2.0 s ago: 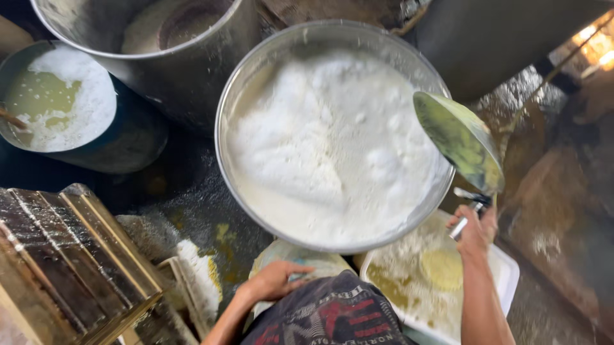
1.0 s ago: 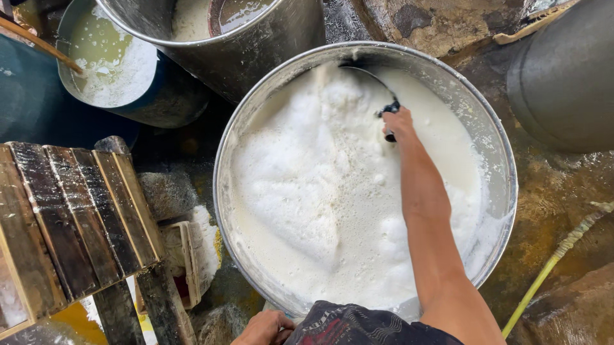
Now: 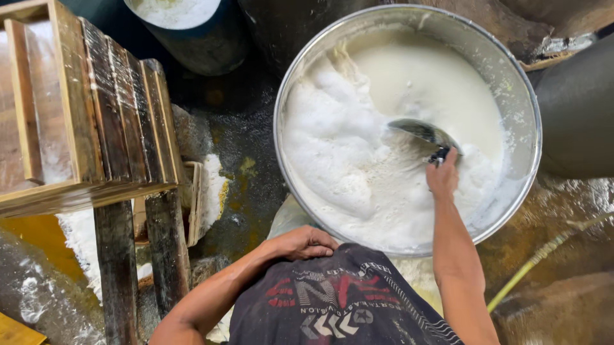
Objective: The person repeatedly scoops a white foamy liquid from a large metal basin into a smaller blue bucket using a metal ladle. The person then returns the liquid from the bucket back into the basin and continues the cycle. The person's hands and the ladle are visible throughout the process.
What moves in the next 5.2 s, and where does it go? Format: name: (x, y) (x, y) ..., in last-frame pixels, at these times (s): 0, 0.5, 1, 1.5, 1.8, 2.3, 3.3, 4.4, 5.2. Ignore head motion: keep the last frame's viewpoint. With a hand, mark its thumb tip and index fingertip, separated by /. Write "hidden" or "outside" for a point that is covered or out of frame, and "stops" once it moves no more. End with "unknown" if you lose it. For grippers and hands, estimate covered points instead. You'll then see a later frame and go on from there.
wide green metal ladle: (425, 135) (463, 177) (428, 97) (358, 79) (368, 111) (421, 160) (389, 78) (423, 153) (417, 127)
left hand: (330, 254)/(339, 250) (314, 222)/(319, 209) (281, 175)/(265, 160) (272, 176)/(259, 161) (277, 172)/(262, 153) (287, 166)/(267, 145) (275, 173)/(259, 155) (283, 167)/(266, 144) (278, 171)/(262, 151)
right hand: (431, 159)/(456, 141) (449, 220)/(457, 216) (418, 135)/(415, 139) (375, 94)/(388, 80) (383, 124)/(394, 107) (431, 187)/(447, 178) (393, 111)/(395, 109) (426, 175)/(453, 157) (410, 167)/(409, 169)

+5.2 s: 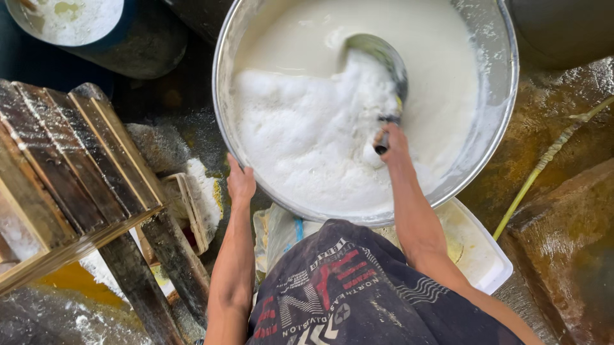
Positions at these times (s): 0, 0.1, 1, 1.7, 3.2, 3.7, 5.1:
wide green metal ladle: (380, 71) (367, 50) (338, 65) (389, 139) outside outside (523, 213)
left hand: (249, 165)/(225, 149) (248, 167)/(224, 153) (246, 164)/(223, 148) (256, 153)/(230, 133) outside (361, 339)/(377, 329) (335, 199)/(341, 178)
right hand: (384, 118)/(384, 121) (372, 99)/(373, 102) (350, 80)/(361, 57) (390, 160)/(415, 136) outside outside (447, 262)/(459, 262)

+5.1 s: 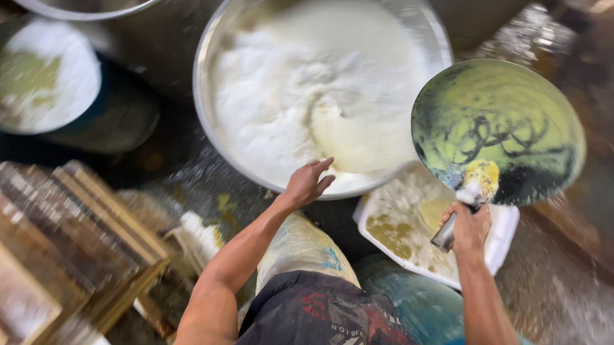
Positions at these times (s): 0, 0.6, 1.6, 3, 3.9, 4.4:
wide green metal ladle: (497, 132) outside outside (556, 215) outside outside
left hand: (332, 178)/(331, 158) (432, 333)/(450, 319) (404, 289)/(412, 268) (374, 218)/(381, 200) (430, 315)/(437, 296) (383, 271)/(387, 252)
right hand: (455, 204)/(465, 200) outside outside (475, 244)/(485, 244) outside outside

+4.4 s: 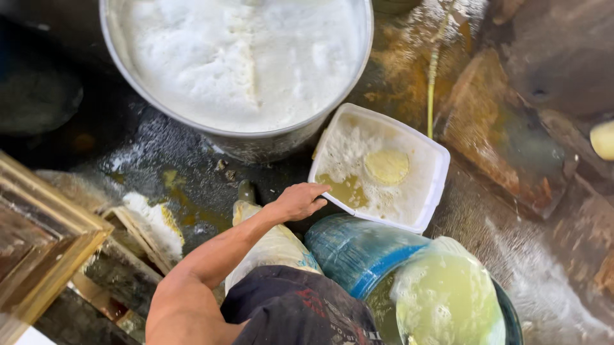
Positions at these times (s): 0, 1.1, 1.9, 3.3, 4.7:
wide green metal ladle: (449, 299) (374, 152) outside (275, 22) outside
left hand: (324, 203)/(328, 187) (210, 125)/(213, 111) (198, 78)/(190, 67) (216, 105)/(202, 81) (213, 106)/(194, 89)
right hand: (404, 311)/(403, 318) (351, 197)/(350, 203) (316, 6)/(318, 8) (290, 39)/(305, 8) outside

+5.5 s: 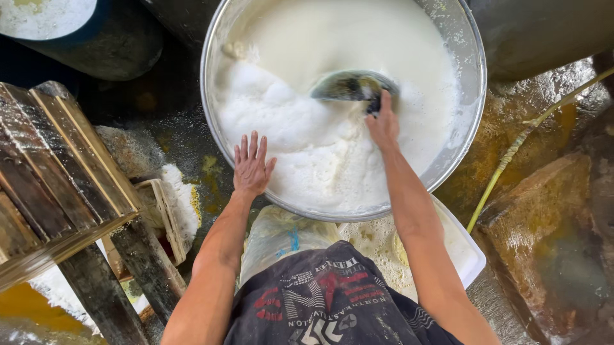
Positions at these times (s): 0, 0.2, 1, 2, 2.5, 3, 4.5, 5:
wide green metal ladle: (355, 88) (384, 103) (371, 68) (325, 68) (395, 112) (387, 101) (367, 125) (385, 127)
right hand: (368, 114)/(388, 84) (396, 129)/(420, 104) (371, 112)/(371, 119) (338, 85)/(354, 55) (409, 144)/(416, 133) (385, 148)/(383, 148) (379, 151)/(398, 127) (381, 174)/(385, 172)

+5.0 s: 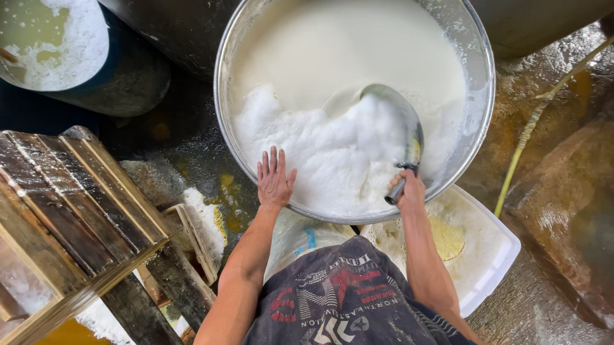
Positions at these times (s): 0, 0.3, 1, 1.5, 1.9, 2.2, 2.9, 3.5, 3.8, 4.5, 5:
wide green metal ladle: (398, 123) (363, 70) (303, 66) (371, 99) (414, 138) (393, 114) (289, 42) (326, 102) (352, 127) (502, 339) outside
left hand: (296, 169)/(282, 146) (294, 171)/(280, 149) (293, 172)/(279, 151) (297, 169)/(282, 146) (299, 170)/(284, 147) (298, 172)/(284, 150) (294, 178)/(280, 156) (296, 170)/(282, 147) (299, 167)/(286, 143) (355, 284)/(373, 267) outside
right hand: (400, 169)/(404, 167) (370, 114)/(371, 117) (323, 83)/(333, 50) (387, 121)/(403, 93) (423, 179)/(432, 168) (397, 159)/(398, 163) (317, 68)/(326, 50) (335, 118)/(352, 94) (357, 147)/(378, 125) outside outside

